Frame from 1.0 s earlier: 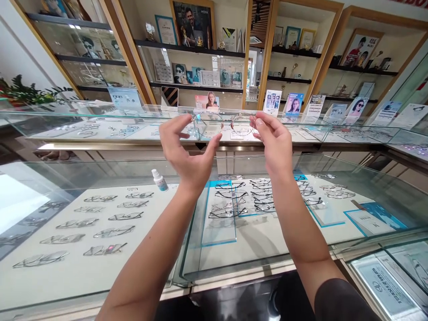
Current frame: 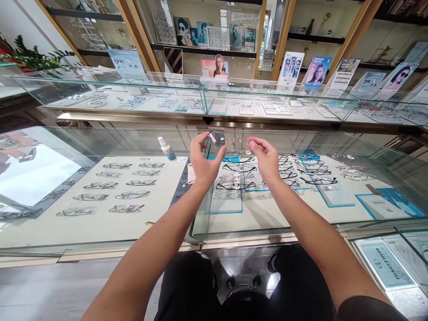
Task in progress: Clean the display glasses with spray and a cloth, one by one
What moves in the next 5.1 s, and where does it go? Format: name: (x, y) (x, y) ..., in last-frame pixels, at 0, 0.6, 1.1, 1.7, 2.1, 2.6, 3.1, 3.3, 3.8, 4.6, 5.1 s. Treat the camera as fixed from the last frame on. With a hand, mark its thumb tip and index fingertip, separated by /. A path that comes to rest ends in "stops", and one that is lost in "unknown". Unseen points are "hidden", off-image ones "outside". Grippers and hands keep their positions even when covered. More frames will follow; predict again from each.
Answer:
thin clear-lens eyeglasses: (230, 143) (229, 143) (230, 148) (233, 150) (237, 150) (284, 132) (343, 156) (344, 159) (343, 161) hidden hidden
round metal-frame eyeglasses: hidden hidden hidden hidden hidden hidden hidden hidden hidden (354, 152) (352, 143)
left hand: (225, 147)/(210, 134) (224, 147)/(211, 134) (231, 155)/(223, 137) (235, 159)/(228, 136) (233, 157)/(223, 134) (226, 153)/(224, 142) (225, 152)/(225, 148) (225, 154)/(224, 150) (224, 154)/(224, 151) (219, 152)/(219, 150) (219, 152)/(220, 151)
right hand: (250, 142)/(249, 139) (250, 141)/(247, 139) (242, 150)/(240, 150) (239, 156)/(239, 159) (240, 156)/(240, 157) (287, 138)/(287, 139) (356, 148)/(357, 151) (361, 150)/(363, 154) (360, 150)/(361, 153) (365, 140)/(364, 142) (372, 128)/(368, 131)

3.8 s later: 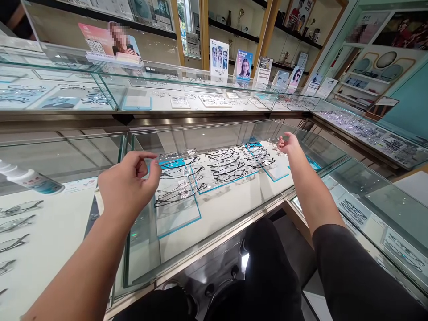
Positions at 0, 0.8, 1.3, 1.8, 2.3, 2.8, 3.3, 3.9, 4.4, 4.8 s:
round metal-frame eyeglasses: hidden (281, 136) (279, 129) (225, 120) (178, 155) (176, 164) (169, 163) (179, 157) (187, 164) (192, 150)
left hand: (154, 164)/(153, 160) (146, 164)/(146, 161) (145, 163)/(147, 161) (140, 158)/(148, 162) (168, 160)/(170, 170) (185, 170)/(183, 170) (178, 166)/(173, 167) (166, 164)/(163, 167) (144, 166)/(145, 172) (158, 159)/(164, 160)
right hand: (284, 134)/(285, 136) (285, 126)/(285, 127) (288, 117)/(286, 118) (232, 109)/(235, 113) (198, 138)/(201, 145) (191, 142)/(195, 152) (181, 155)/(185, 158) (185, 156)/(189, 159) (198, 163)/(203, 164) (195, 149)/(197, 153)

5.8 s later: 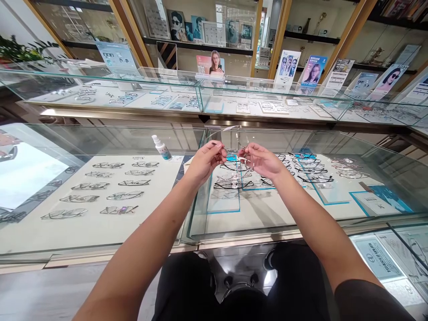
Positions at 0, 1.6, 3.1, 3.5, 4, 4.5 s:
round metal-frame eyeglasses: (239, 148) (260, 133) (244, 144) stops
small white spray bottle: (161, 148) hidden (224, 155) (220, 154) (158, 145) hidden
right hand: (248, 149)/(249, 151) (260, 139)/(261, 140) (244, 146)/(243, 149) stops

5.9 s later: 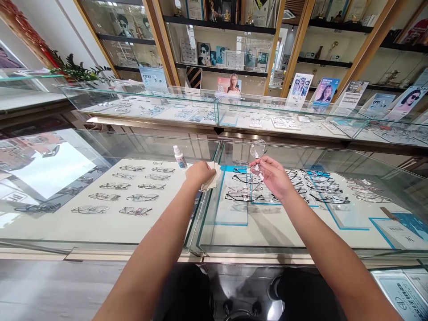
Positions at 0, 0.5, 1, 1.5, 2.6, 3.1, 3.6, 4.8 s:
round metal-frame eyeglasses: (257, 159) (256, 158) (256, 159) (256, 159) (257, 159) (256, 158) (254, 159) (244, 167)
beige cleaning cloth: (209, 177) (209, 176) (213, 174) (209, 174) (213, 167) (216, 157) hidden (239, 163)
left hand: (215, 172)/(209, 173) (214, 181)/(209, 178) (212, 164)/(211, 165) (208, 161)/(205, 165) (215, 164)/(212, 163) (215, 154)/(214, 147) unknown
right hand: (260, 162)/(260, 163) (259, 162)/(259, 164) (259, 162)/(259, 165) (259, 163)/(259, 165) (259, 162)/(259, 165) (258, 163)/(258, 166) (257, 164)/(257, 166) (246, 170)/(246, 174)

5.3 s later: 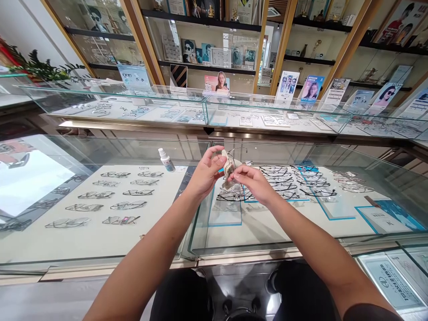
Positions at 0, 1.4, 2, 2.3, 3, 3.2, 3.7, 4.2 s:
left hand: (227, 158)/(223, 150) (236, 167)/(237, 164) (230, 161)/(235, 164) (237, 168)/(234, 165) (238, 168)/(236, 163) (230, 158)/(231, 168) (235, 165)/(234, 166) (225, 153)/(235, 155)
right hand: (232, 174)/(233, 178) (236, 175)/(235, 178) (236, 174)/(234, 177) (234, 177)/(231, 178) (236, 175)/(234, 176) (230, 179)/(228, 180) (232, 176)/(231, 178) (242, 167)/(239, 169)

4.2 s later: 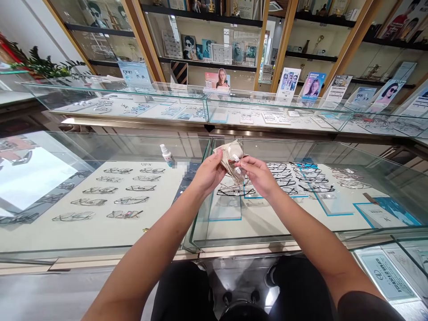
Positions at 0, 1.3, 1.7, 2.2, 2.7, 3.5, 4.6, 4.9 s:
round metal-frame eyeglasses: (235, 162) (239, 157) (242, 155) (242, 155) (242, 157) (242, 154) (252, 151) (257, 147)
beige cleaning cloth: (231, 159) (236, 178) (236, 173) (237, 174) (237, 176) (235, 171) (235, 172) (218, 164)
left hand: (224, 149)/(234, 151) (247, 172)/(243, 173) (246, 169)/(243, 170) (245, 172)/(243, 172) (241, 165)/(241, 173) (247, 170)/(242, 171) (231, 155)/(236, 166) (211, 143)/(215, 151)
right hand: (241, 162)/(239, 165) (241, 160)/(242, 164) (241, 159)/(241, 164) (243, 158)/(244, 162) (243, 158)/(244, 164) (242, 161)/(243, 165) (251, 154)/(253, 157) (257, 150)/(259, 153)

